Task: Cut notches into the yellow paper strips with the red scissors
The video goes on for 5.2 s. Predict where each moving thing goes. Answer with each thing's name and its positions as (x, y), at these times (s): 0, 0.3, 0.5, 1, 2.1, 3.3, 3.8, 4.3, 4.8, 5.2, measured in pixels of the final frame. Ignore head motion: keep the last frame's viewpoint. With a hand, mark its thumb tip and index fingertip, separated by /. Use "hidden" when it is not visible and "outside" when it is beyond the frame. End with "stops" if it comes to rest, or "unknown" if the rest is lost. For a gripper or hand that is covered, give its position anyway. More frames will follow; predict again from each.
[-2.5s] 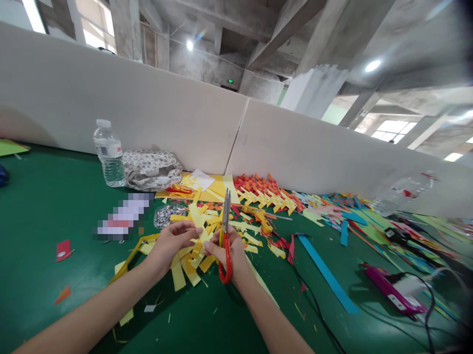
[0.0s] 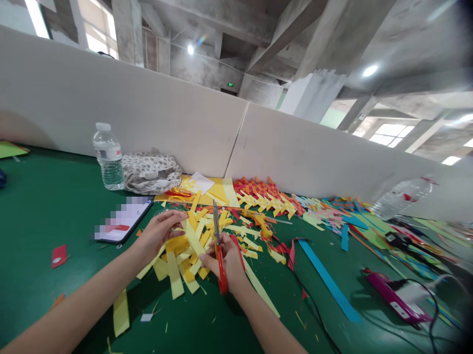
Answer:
red-handled scissors: (219, 249) (219, 248) (224, 244) (221, 255) hidden (211, 251) (223, 244) (218, 245) (219, 243) (230, 239)
pale yellow paper strip: (193, 238) (196, 235) (205, 237) (196, 235) (195, 239) (201, 240) (197, 238) (192, 240) (193, 239) (191, 252)
left hand: (185, 215)/(185, 216) (174, 208)/(175, 212) (179, 212)/(176, 216) (197, 228)/(202, 231) (189, 219)/(188, 216) (198, 227)/(197, 224) (193, 226)/(193, 224) (185, 220)/(184, 220) (184, 220)/(182, 222) (190, 227)/(187, 222)
right hand: (197, 260)/(212, 247) (199, 257)/(214, 246) (204, 251)/(218, 242) (200, 260)/(214, 249) unknown

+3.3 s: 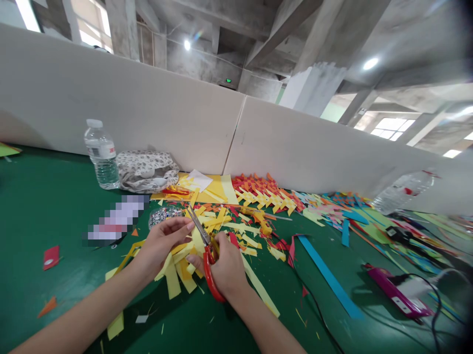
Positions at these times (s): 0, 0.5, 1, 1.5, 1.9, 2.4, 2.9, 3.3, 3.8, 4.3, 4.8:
red-handled scissors: (208, 250) (221, 242) (216, 243) (217, 241) (227, 237) (216, 245) (252, 231) (254, 233) (289, 227) (271, 227) (261, 233)
pale yellow paper strip: (197, 239) (194, 237) (189, 239) (189, 238) (188, 250) (190, 252) (191, 245) stops
left hand: (194, 226)/(193, 222) (190, 224)/(190, 222) (181, 218)/(181, 218) (180, 219)/(178, 220) (187, 225)/(184, 220) (194, 233)/(194, 236) (183, 222)/(179, 250) (192, 231)/(193, 230) (201, 248)/(201, 252) (194, 202)/(188, 207) (195, 203)/(193, 201)
right hand: (195, 259)/(213, 249) (199, 250)/(214, 240) (196, 258)/(213, 243) (197, 257)/(213, 241) (205, 244)/(218, 236) (195, 257)/(206, 245) (242, 222)/(236, 225) (247, 222)/(232, 229) (269, 217)/(269, 219) (253, 221)/(265, 224) (242, 230)/(254, 229)

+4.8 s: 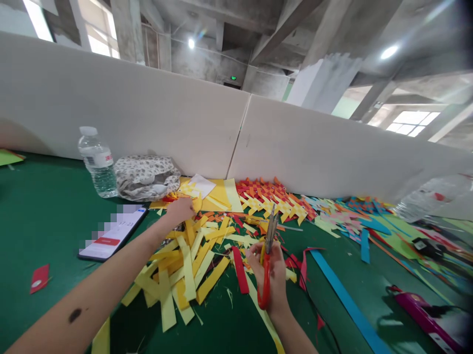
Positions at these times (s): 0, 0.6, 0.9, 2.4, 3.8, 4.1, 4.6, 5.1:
red-handled scissors: (267, 256) (256, 265) (243, 277) (243, 263) (244, 257) (246, 256) (249, 257) (244, 265)
golden yellow paper strip: (197, 206) (216, 252) (218, 267) (205, 247) (212, 250) (213, 249) (213, 246) (214, 242)
left hand: (195, 212)/(193, 211) (219, 248)/(211, 243) (217, 254)/(212, 258) (218, 260)/(208, 266) (210, 247)/(214, 250) (209, 247)/(213, 248) (221, 263)/(216, 259) (220, 262)/(217, 260)
right hand: (245, 250)/(259, 249) (232, 263)/(245, 253) (219, 280)/(236, 266) (219, 275)/(236, 259) (223, 269)/(240, 256) (225, 269)/(241, 254) (226, 267)/(242, 254) (218, 274)/(238, 263)

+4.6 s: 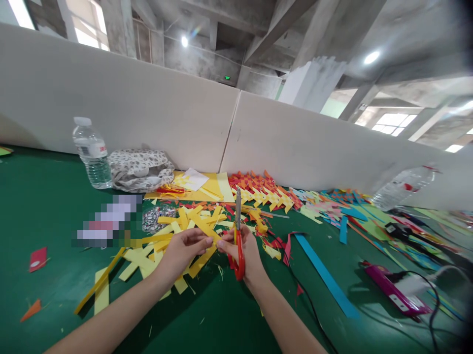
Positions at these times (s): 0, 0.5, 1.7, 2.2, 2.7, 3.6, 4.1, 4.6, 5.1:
red-handled scissors: (238, 234) (233, 239) (219, 247) (224, 245) (229, 240) (223, 244) (217, 248) stops
golden yellow paper strip: (206, 229) (207, 225) (194, 213) (198, 217) (200, 220) (199, 229) (204, 238) stops
left hand: (213, 238)/(208, 237) (212, 237)/(209, 237) (202, 227)/(201, 227) (205, 231)/(203, 229) (206, 233)/(204, 231) (198, 224)/(196, 223) (199, 226)/(197, 224) (201, 228)/(199, 227) (204, 229)/(200, 229)
right hand: (217, 243)/(232, 233) (210, 247)/(228, 239) (208, 254)/(222, 239) (211, 249)/(225, 244) (212, 247)/(226, 238) (211, 251)/(222, 238) (208, 256)/(223, 236) stops

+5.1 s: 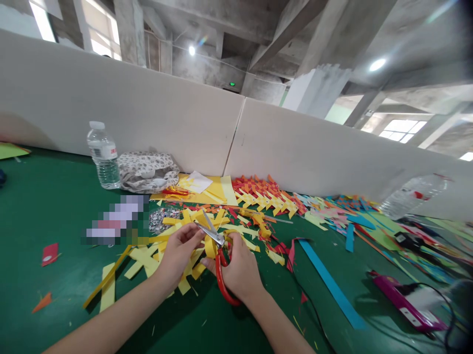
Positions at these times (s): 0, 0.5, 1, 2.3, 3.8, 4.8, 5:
right hand: (211, 259)/(226, 239) (212, 258)/(225, 241) (211, 258)/(225, 244) stops

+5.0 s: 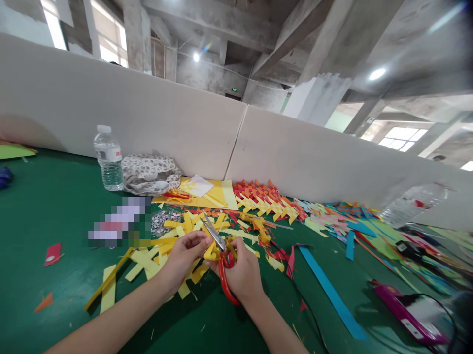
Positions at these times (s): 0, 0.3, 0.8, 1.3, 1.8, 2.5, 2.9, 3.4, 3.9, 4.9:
red-handled scissors: (223, 253) (223, 253) (225, 251) (231, 247) (233, 245) (236, 243) (240, 243) (243, 242) (241, 242) (235, 245)
golden yellow paper strip: (211, 249) (210, 249) (212, 246) (210, 245) (210, 244) (209, 240) (212, 235) (217, 230) (214, 230) (213, 253)
left hand: (213, 239)/(211, 239) (213, 239)/(212, 239) (213, 240)/(209, 239) (210, 237)/(207, 237) (208, 234)/(205, 235) (205, 231)/(202, 232) (213, 240)/(209, 235) (221, 253)/(215, 240) (219, 253)/(210, 247) (212, 239)/(209, 240)
right hand: (214, 259)/(229, 250) (214, 259)/(229, 251) (216, 256)/(232, 255) (210, 264)/(224, 248) (213, 259)/(225, 246) (215, 256)/(228, 244) (218, 252)/(231, 241) (221, 247)/(233, 241) (220, 250)/(232, 241) (212, 257)/(226, 245)

